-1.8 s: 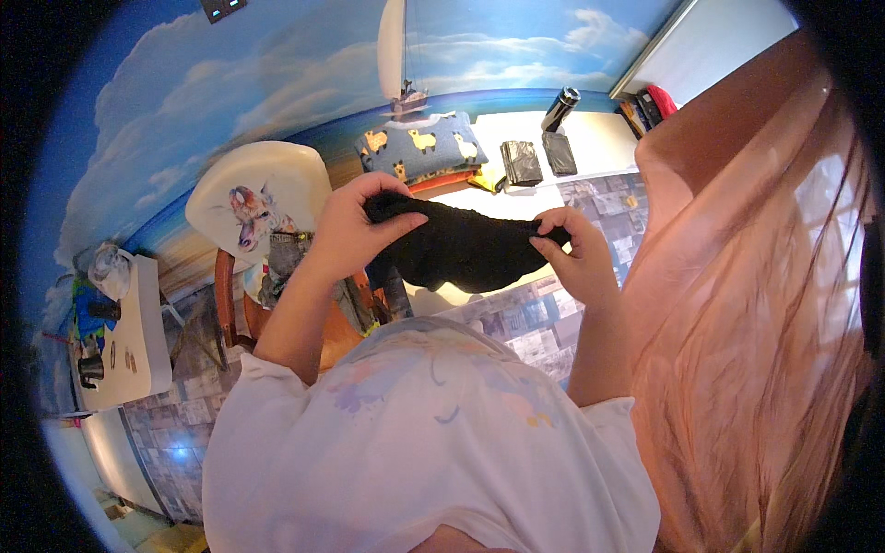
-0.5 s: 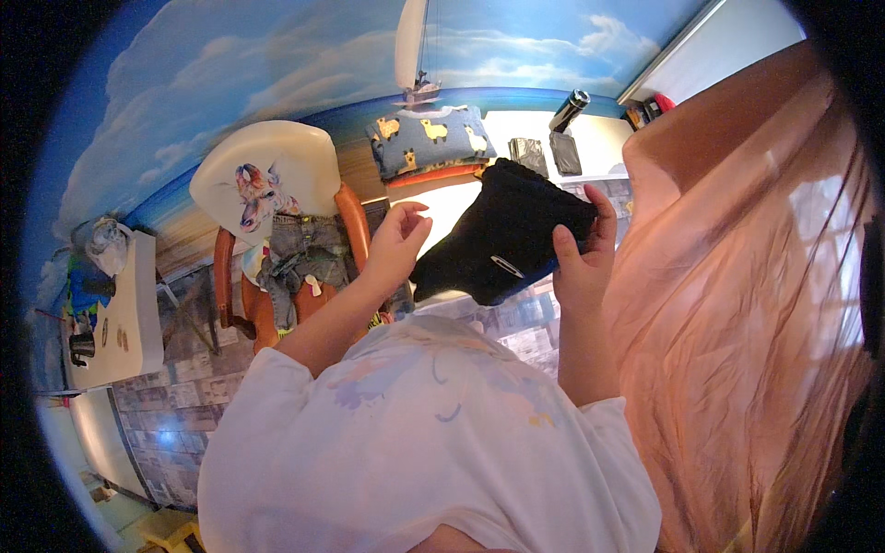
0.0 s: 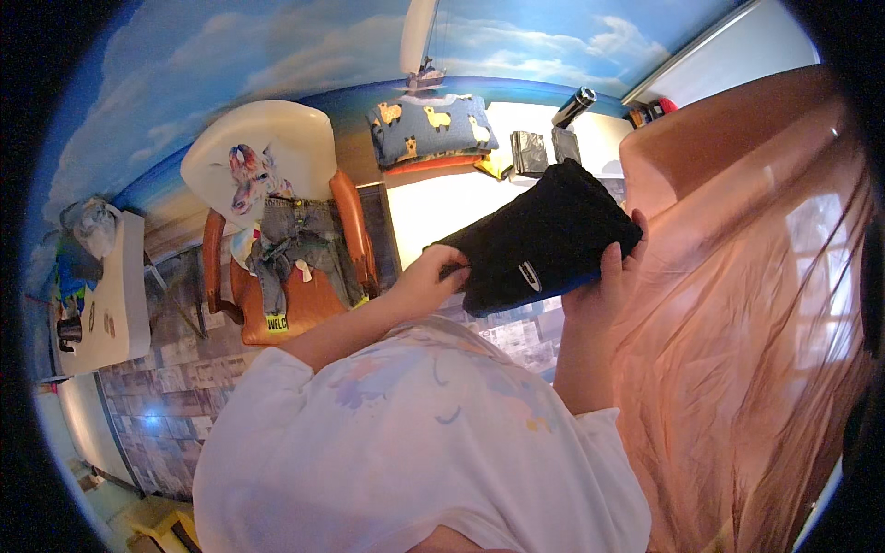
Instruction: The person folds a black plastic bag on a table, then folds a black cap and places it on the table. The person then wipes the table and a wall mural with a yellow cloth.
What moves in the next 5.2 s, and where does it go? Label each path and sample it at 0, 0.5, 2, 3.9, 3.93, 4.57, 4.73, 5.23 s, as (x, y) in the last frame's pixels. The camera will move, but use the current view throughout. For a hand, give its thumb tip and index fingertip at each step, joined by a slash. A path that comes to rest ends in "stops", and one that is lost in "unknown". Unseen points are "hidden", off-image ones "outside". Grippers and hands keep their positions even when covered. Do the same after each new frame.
black garment with blue stripes: (542, 238) (537, 243) (447, 263) (495, 201) (489, 205) (460, 237) (457, 247) (474, 162)
left hand: (462, 273)/(460, 263) (460, 251)/(461, 230) (418, 243)/(425, 235) (439, 195)/(441, 191) (437, 199)/(439, 195) (445, 269)/(431, 266) (449, 280)/(441, 276) (442, 170)/(436, 161)
right hand: (614, 248)/(633, 206) (605, 249)/(626, 204) (504, 241)/(503, 225) (503, 253)/(510, 240) (494, 260)/(501, 248) (484, 246)/(501, 228) (478, 261)/(491, 247) (505, 155)/(495, 149)

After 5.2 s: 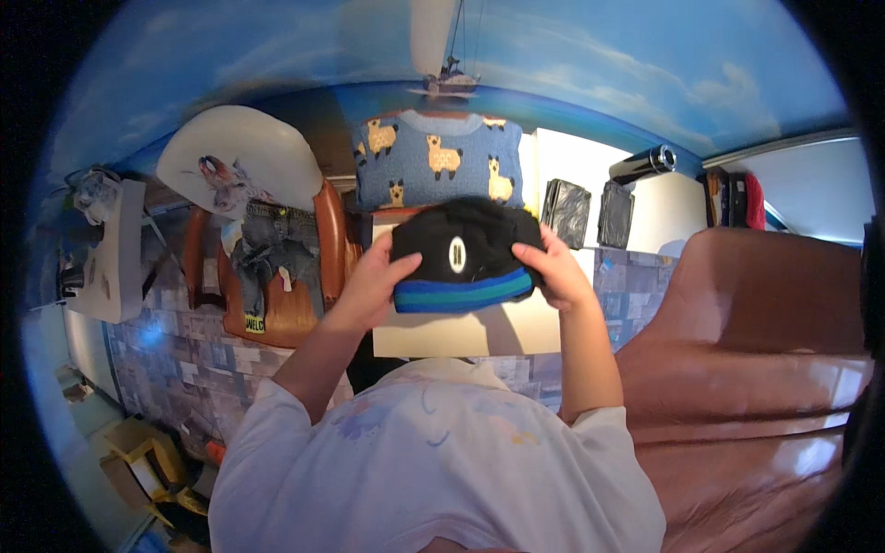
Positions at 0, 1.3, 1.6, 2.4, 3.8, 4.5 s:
black garment with blue stripes: (463, 254) (446, 146) stops
yellow cloth with black trim: (532, 213) (532, 213) (524, 215) (488, 256) hidden hidden
left hand: (417, 256)/(418, 232) (437, 212)/(441, 177) (467, 278)/(480, 268) (433, 275)/(433, 249) (379, 315)/(372, 301) (347, 326)/(349, 318)
right hand: (513, 248)/(508, 223) (481, 230)/(486, 210) (501, 244)/(502, 227) (493, 266)/(506, 238) (380, 262)/(379, 251) (383, 274)/(393, 262)

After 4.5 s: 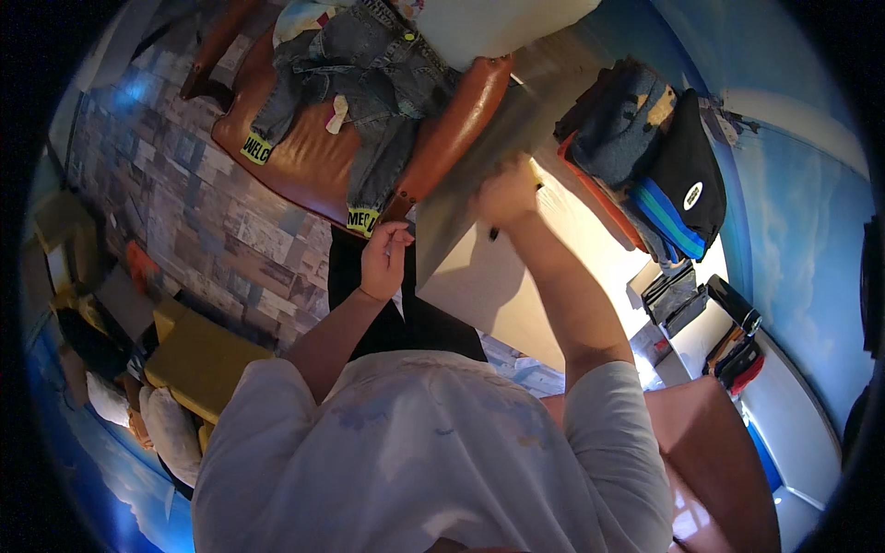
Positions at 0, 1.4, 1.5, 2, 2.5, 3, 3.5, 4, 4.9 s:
yellow cloth with black trim: hidden (554, 337) (546, 335) (536, 282) (578, 349) (625, 308) (567, 354) (467, 297) hidden
left hand: (399, 234)/(405, 224) (485, 271)/(515, 252) (483, 268)/(513, 250) (499, 267)/(520, 241) (568, 324)/(588, 310) (562, 324)/(583, 313) (564, 323)/(587, 312) (521, 306)/(542, 308) (470, 279)/(489, 291)
right hand: (476, 197)/(490, 188) (540, 313)/(564, 313) (535, 309)/(559, 314) (493, 270)/(509, 252) (563, 330)/(585, 328) (625, 303)/(630, 306) (568, 365)/(565, 350) (477, 291)/(473, 266) (424, 269)/(417, 246)

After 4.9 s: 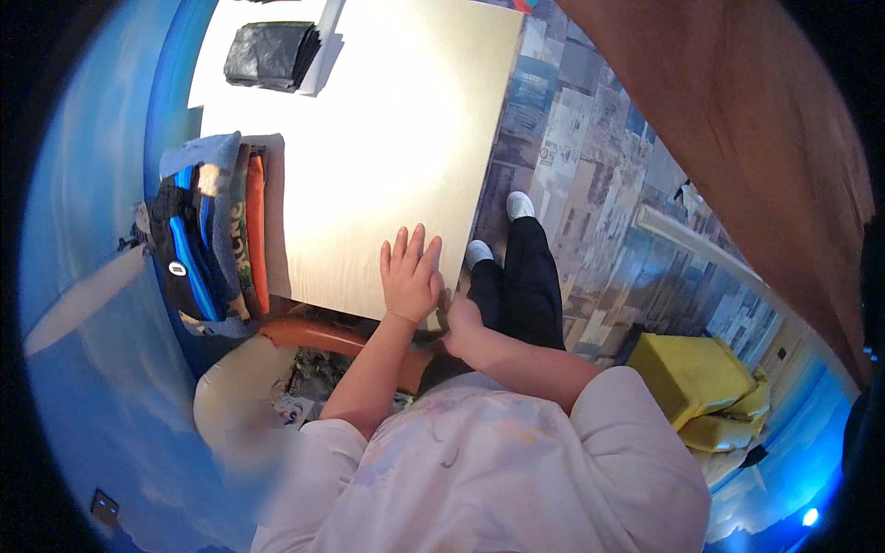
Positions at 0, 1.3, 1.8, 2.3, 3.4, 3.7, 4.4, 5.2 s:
yellow cloth with black trim: hidden (422, 459) (458, 538) outside outside (269, 543) (242, 513) (249, 507)
left hand: (430, 267)/(436, 239) (425, 460)/(400, 452) outside outside outside (283, 548)/(274, 549) (258, 543)/(258, 545) (272, 535)/(271, 535)
right hand: (456, 288)/(444, 289) (414, 467)/(374, 467) (446, 534)/(438, 529) outside outside/(322, 545) (264, 548)/(258, 542) (254, 514)/(253, 517) (256, 506)/(255, 509)

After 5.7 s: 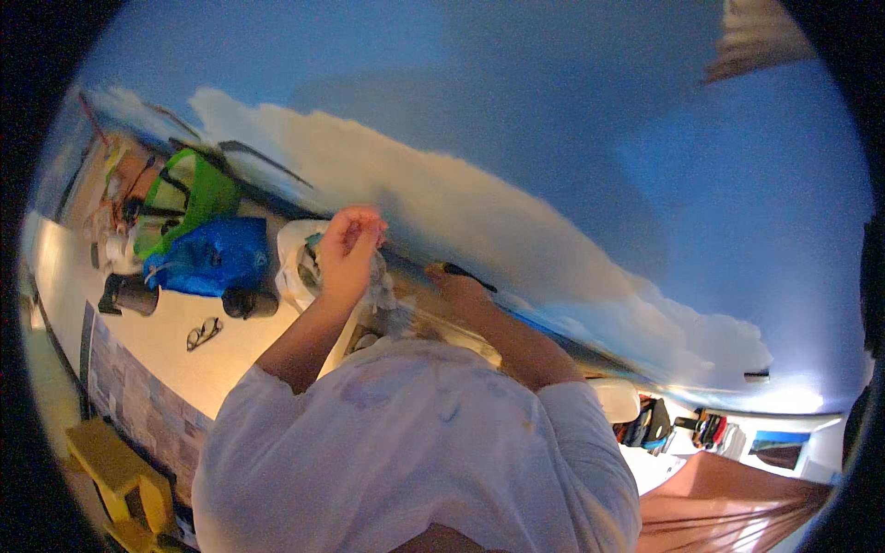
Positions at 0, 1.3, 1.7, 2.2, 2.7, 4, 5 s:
yellow cloth with black trim: (456, 274) (583, 267) (747, 318) (658, 309) (519, 295) (666, 341) (704, 362)
left hand: (375, 224)/(373, 219) (568, 280)/(591, 249) (590, 319)/(623, 298) (629, 323)/(656, 314) (625, 321)/(642, 311) (625, 330)/(634, 329) (659, 361)/(680, 350)
right hand: (431, 291)/(434, 267) (533, 280)/(555, 249) (719, 294)/(754, 304) (634, 292)/(662, 283) (481, 286)/(513, 266) (662, 325)/(670, 337) (702, 351)/(707, 362)

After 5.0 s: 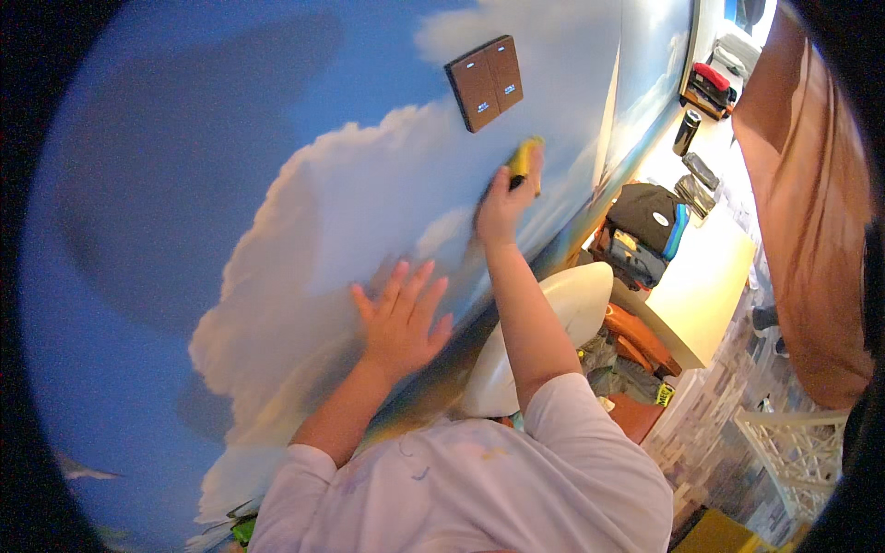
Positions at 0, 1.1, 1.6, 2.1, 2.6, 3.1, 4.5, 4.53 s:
yellow cloth with black trim: (524, 166) (519, 126) (415, 88) (399, 165) (294, 325) (265, 426) (260, 479) (253, 480)
left hand: (443, 309)/(429, 272) (448, 283)/(448, 269) (451, 313)/(453, 305) (394, 376)/(395, 372) (318, 431)/(315, 430) (274, 480)/(268, 479) (267, 517)/(260, 516) (267, 518)/(259, 516)
right hand: (496, 175)/(530, 156) (481, 149)/(520, 112) (370, 157)/(399, 73) (350, 211)/(387, 136) (300, 355)/(260, 336) (280, 442)/(251, 442) (273, 485)/(259, 488) (267, 487)/(251, 487)

